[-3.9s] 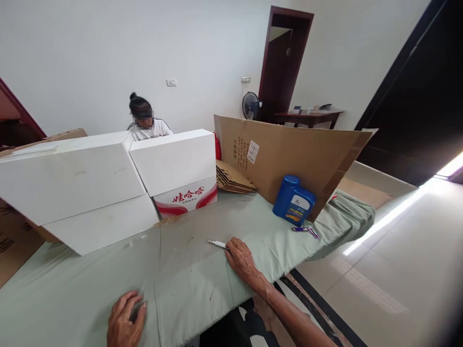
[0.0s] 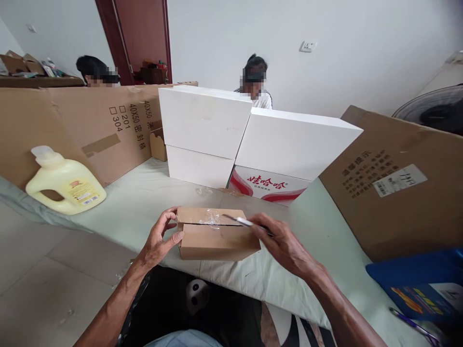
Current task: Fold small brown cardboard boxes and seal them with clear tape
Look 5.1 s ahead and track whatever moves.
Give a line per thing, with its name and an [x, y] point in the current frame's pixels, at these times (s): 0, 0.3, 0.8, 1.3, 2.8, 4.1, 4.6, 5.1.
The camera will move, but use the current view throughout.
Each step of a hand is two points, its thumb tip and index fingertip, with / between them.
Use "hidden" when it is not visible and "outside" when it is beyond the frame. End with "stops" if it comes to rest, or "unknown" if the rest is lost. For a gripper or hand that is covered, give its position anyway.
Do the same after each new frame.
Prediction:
small brown cardboard box: [216, 233] [211, 233] [208, 233] [212, 233] [217, 233] [217, 236] [214, 246] [215, 250]
white utility knife: [250, 225] [218, 220] [211, 221] [217, 222] [268, 245] [286, 262] stops
left hand: [182, 231]/[177, 223] [182, 231]/[178, 222] [183, 229]/[180, 221] [182, 228]/[178, 222] [183, 229]/[183, 211] [208, 209]/[197, 213] [209, 222]/[214, 226] [223, 230]/[223, 234]
right hand: [253, 224]/[251, 229] [225, 218]/[227, 230] [215, 222]/[219, 226] [225, 213]/[228, 222] [259, 239]/[256, 229] [225, 251]/[227, 258] [225, 255]/[227, 235] [225, 260]/[225, 247]

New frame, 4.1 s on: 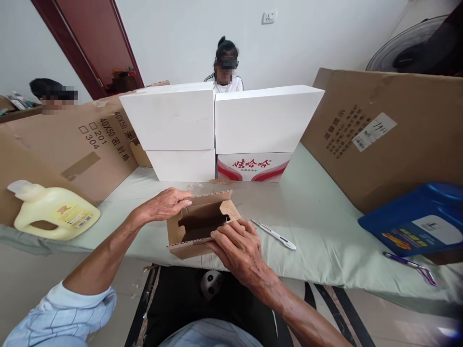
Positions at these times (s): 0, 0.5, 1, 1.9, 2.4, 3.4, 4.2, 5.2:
small brown cardboard box: [203, 225] [201, 233] [201, 238] [201, 235] [202, 241] [201, 247] [200, 247] [209, 249]
left hand: [191, 202]/[181, 208] [193, 213]/[198, 216] [204, 217]/[208, 221] [201, 212]/[197, 216] [198, 214]/[198, 218] [200, 222]/[194, 231] [197, 228]/[199, 228] [198, 240]/[205, 242]
right hand: [210, 236]/[213, 242] [212, 240]/[210, 221] [212, 244]/[211, 232] [211, 239]/[210, 227] [214, 251]/[213, 238] [215, 256]/[212, 242] [210, 243]/[211, 226] [225, 263]/[215, 247]

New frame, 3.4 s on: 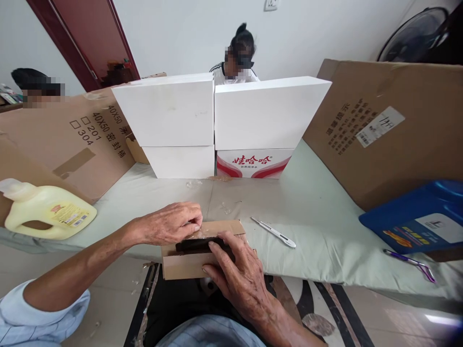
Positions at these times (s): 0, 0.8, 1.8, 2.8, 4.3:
small brown cardboard box: [200, 250] [198, 249] [208, 251] [200, 225] [218, 217]
left hand: [198, 223]/[192, 232] [196, 229]/[198, 229] [197, 241]/[203, 244] [193, 215]/[201, 208] [185, 228]/[174, 213]
right hand: [214, 258]/[211, 244] [209, 245]/[210, 227] [224, 265]/[214, 249] [203, 237]/[210, 237] [252, 221]/[250, 204]

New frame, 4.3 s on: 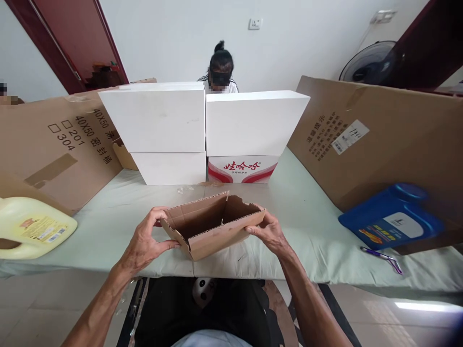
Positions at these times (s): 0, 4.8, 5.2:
small brown cardboard box: [211, 225] [282, 167] [282, 167]
small brown cardboard box: [125, 156] [115, 199] [172, 235]
left hand: [178, 237]/[166, 222] [101, 220]/[108, 222] [126, 244]/[131, 249]
right hand: [244, 227]/[242, 210] [243, 221]/[245, 222] [244, 219]/[244, 218]

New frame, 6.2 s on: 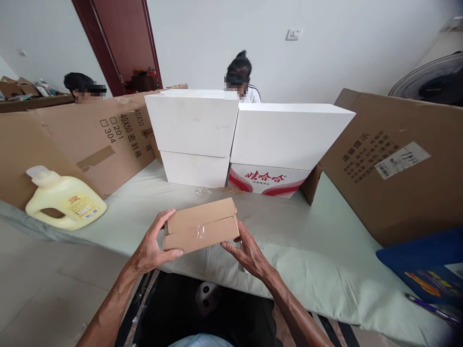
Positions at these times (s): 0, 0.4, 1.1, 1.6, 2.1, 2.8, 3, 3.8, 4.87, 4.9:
white utility knife: [243, 264] [242, 242] [241, 210] [190, 215] [184, 214] [175, 214] [178, 215] [191, 213] hidden hidden
left hand: [180, 247]/[173, 210] [173, 225]/[169, 213] [175, 245]/[172, 212] [177, 252]/[171, 222] [176, 250]/[172, 224] [176, 250]/[172, 223] [176, 251]/[172, 224] [177, 248]/[173, 225] [184, 236]/[185, 210] [184, 235]/[185, 210]
right hand: [223, 241]/[225, 217] [241, 249]/[242, 247] [245, 215]/[242, 217] [206, 216]/[206, 219] [200, 215]/[206, 219] [193, 212]/[209, 220] [198, 212]/[211, 219] [211, 209]/[223, 215] [246, 230]/[245, 216] [240, 228]/[239, 212]

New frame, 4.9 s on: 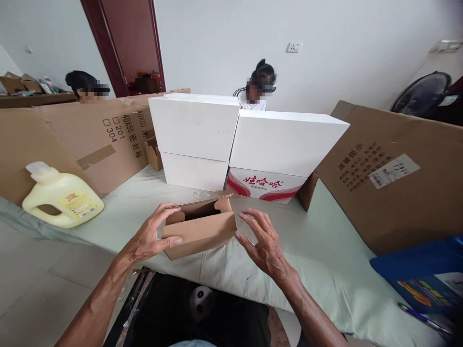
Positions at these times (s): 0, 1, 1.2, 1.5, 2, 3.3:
small brown cardboard box: [199, 227] [192, 231] [190, 230] [201, 231] [202, 226] [203, 230]
left hand: [181, 235]/[183, 210] [183, 230]/[184, 213] [183, 228]/[179, 221] [172, 238]/[175, 217] [176, 244]/[158, 210] [178, 225]/[174, 218]
right hand: [237, 231]/[237, 215] [210, 245]/[208, 236] [215, 238]/[219, 231] [225, 237]/[227, 214] [228, 235]/[232, 214] [235, 250]/[232, 252]

